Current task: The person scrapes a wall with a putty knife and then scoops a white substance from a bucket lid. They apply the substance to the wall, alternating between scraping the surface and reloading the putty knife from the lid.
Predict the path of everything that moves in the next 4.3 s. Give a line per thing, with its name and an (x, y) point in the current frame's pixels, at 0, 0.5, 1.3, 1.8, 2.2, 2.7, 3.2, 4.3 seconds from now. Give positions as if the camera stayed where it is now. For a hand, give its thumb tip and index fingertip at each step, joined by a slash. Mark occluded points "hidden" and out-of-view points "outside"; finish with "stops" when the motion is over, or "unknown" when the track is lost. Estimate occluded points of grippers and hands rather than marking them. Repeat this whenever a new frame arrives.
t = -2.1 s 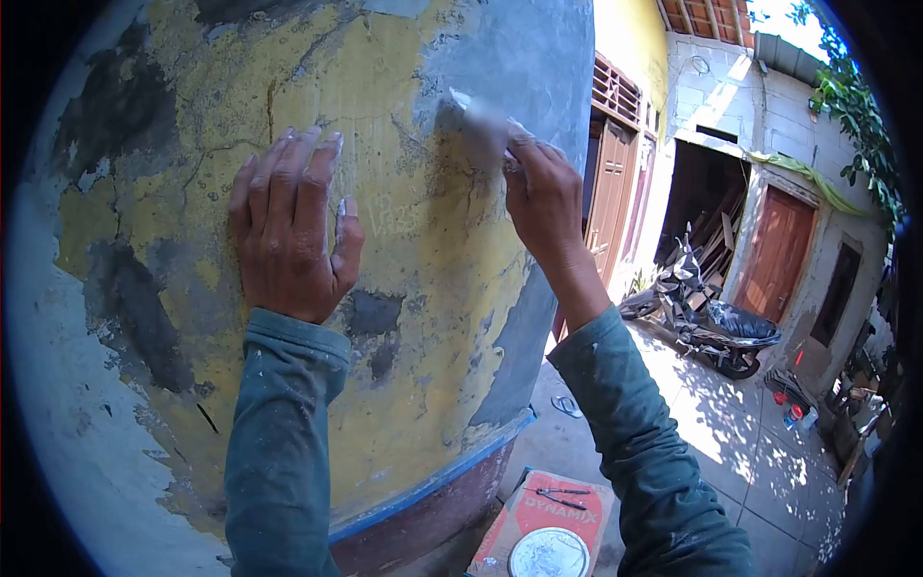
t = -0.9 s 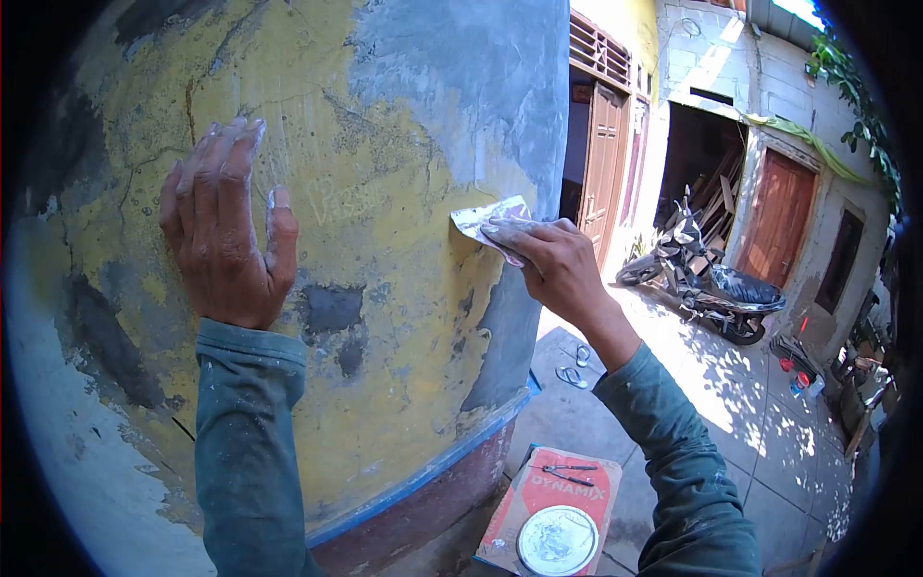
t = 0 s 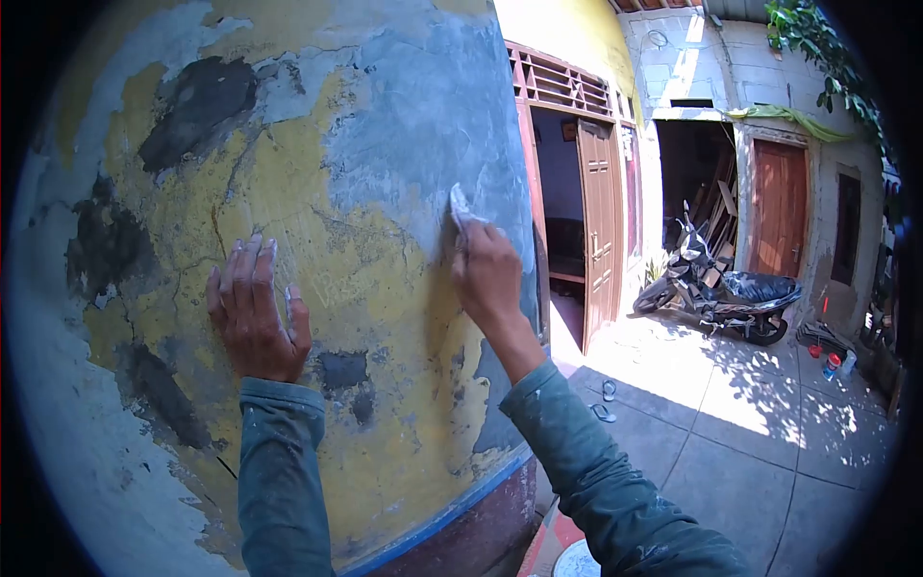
red putty knife: (461, 209) (449, 2) (529, 358) (534, 194) (571, 307) (521, 86) (552, 274) (610, 548)
left hand: (284, 293)/(268, 242) (284, 297)/(265, 247) (283, 289)/(274, 239) (289, 283)/(283, 237) (292, 283)/(280, 238) (305, 282)/(276, 241) (310, 275)/(282, 237) outside
right hand: (464, 243)/(465, 229) (466, 16)/outside (547, 377)/(529, 363) (545, 214)/(539, 195) (581, 320)/(571, 305) (526, 93)/(519, 86) (559, 285)/(546, 274) (613, 557)/(608, 549)

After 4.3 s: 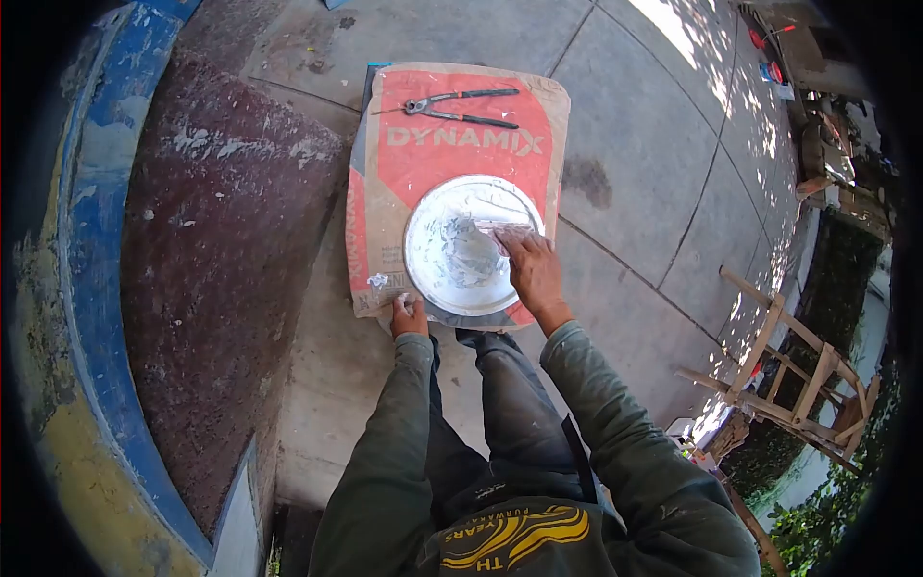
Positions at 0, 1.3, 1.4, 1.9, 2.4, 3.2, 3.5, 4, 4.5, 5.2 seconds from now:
red putty knife: (503, 229) (538, 284) (537, 282) (544, 255) (538, 232) (512, 248) (533, 261) (361, 243) hidden (69, 137)
round white bucket lid: (473, 245) (489, 258) (492, 259) (494, 263) (493, 264) (490, 256) (501, 229) stops
left hand: (417, 297)/(407, 294) (469, 320)/(454, 317) (471, 323)/(457, 320) (478, 329)/(463, 322) (476, 330)/(462, 327) (462, 318)/(451, 313) (452, 289)/(435, 282) unknown
right hand: (514, 253)/(500, 233) (557, 263)/(552, 274) (556, 259)/(552, 273) (555, 238)/(556, 246) (547, 240)/(545, 228) (528, 256)/(518, 243) (548, 265)/(538, 257) (473, 262)/(420, 159) unknown

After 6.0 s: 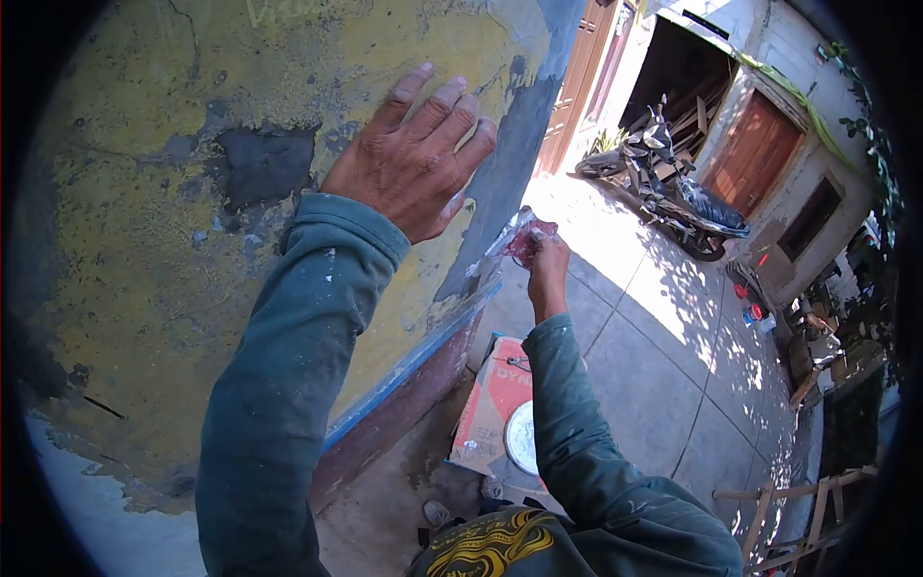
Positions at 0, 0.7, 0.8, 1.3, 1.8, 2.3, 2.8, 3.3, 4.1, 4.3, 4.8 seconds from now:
red putty knife: (522, 237) (562, 93) (572, 68) outside (545, 129) (472, 296) (528, 273) (503, 272) (502, 293) (493, 297) (503, 273)
left hand: (447, 178)/(483, 127) (454, 175)/(490, 123) (454, 177)/(492, 121) (449, 178)/(485, 122) (430, 171)/(484, 125) (432, 165)/(485, 124) (427, 152)/(479, 119) stops
right hand: (536, 231)/(528, 231) (586, 82)/(569, 84) (589, 56)/(582, 64) outside (559, 168)/(552, 139) (479, 322)/(478, 297) (528, 287)/(528, 271) (499, 294)/(502, 278) (517, 292)/(512, 291) (509, 299)/(504, 296) (510, 272)/(508, 271)

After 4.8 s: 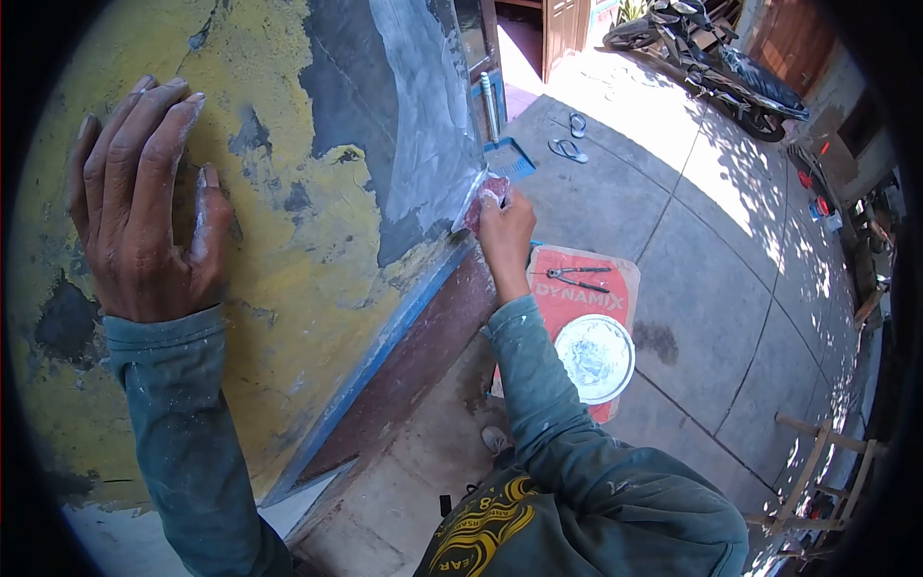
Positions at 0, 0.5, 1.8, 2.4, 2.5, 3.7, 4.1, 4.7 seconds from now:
red putty knife: (480, 201) (496, 211) (504, 150) (433, 197) (501, 91) (466, 115) (498, 203) (502, 217)
right hand: (488, 199)/(489, 195) (510, 212)/(510, 204) (492, 175)/(498, 144) (454, 236)/(443, 191) (517, 137)/(511, 93) (470, 166)/(469, 126) (495, 229)/(499, 205) (515, 216)/(511, 214)

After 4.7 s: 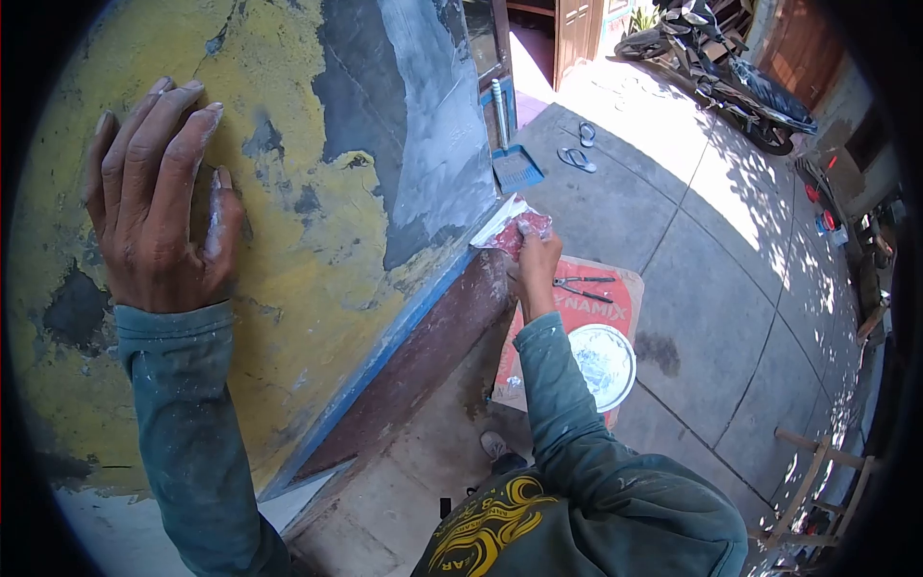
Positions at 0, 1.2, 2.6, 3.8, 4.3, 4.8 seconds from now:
red putty knife: (508, 225) (467, 88) (400, 42) outside hidden (470, 72)
left hand: (186, 178)/(210, 104) (229, 178)/(195, 123) (198, 189)/(189, 120) (193, 199)/(186, 125) (194, 194)/(190, 123) (187, 187)/(200, 110)
right hand: (521, 225)/(517, 222) (489, 62)/(474, 61) (417, 99)/(413, 45) outside unknown

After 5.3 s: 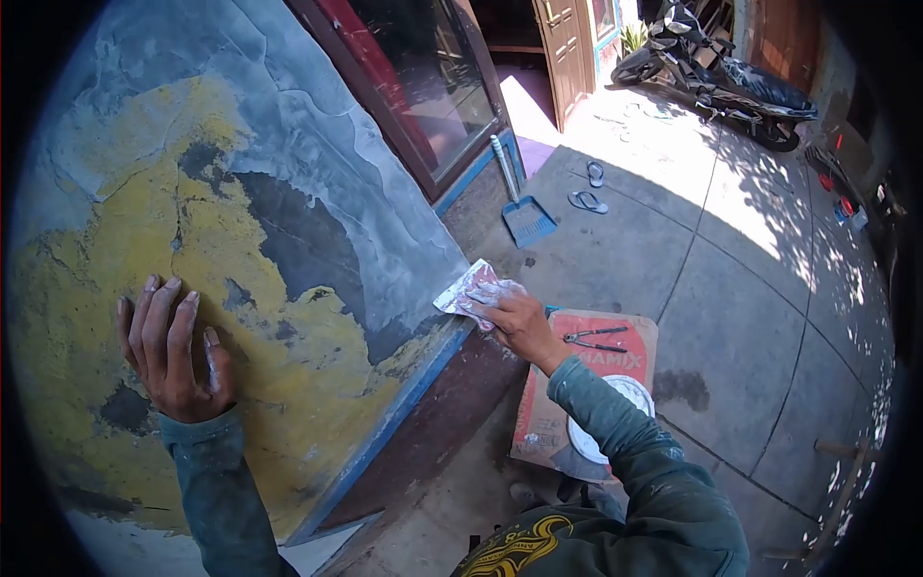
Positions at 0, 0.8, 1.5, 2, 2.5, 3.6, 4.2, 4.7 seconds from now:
red putty knife: (470, 293) (503, 271) (468, 200) (407, 96) outside (358, 305) (420, 248) (410, 217)
left hand: (193, 334)/(186, 292) (192, 323)/(179, 286) (195, 327)/(185, 290) (195, 336)/(184, 301) (191, 339)/(182, 304) (133, 359)/(108, 317) (141, 355)/(109, 333) (140, 357)/(107, 325)
right hand: (494, 317)/(471, 296) (507, 265)/(502, 265) (469, 189)/(463, 191) (409, 67)/(403, 69) outside (383, 342)/(365, 314) (422, 267)/(428, 244) (416, 246)/(414, 207)

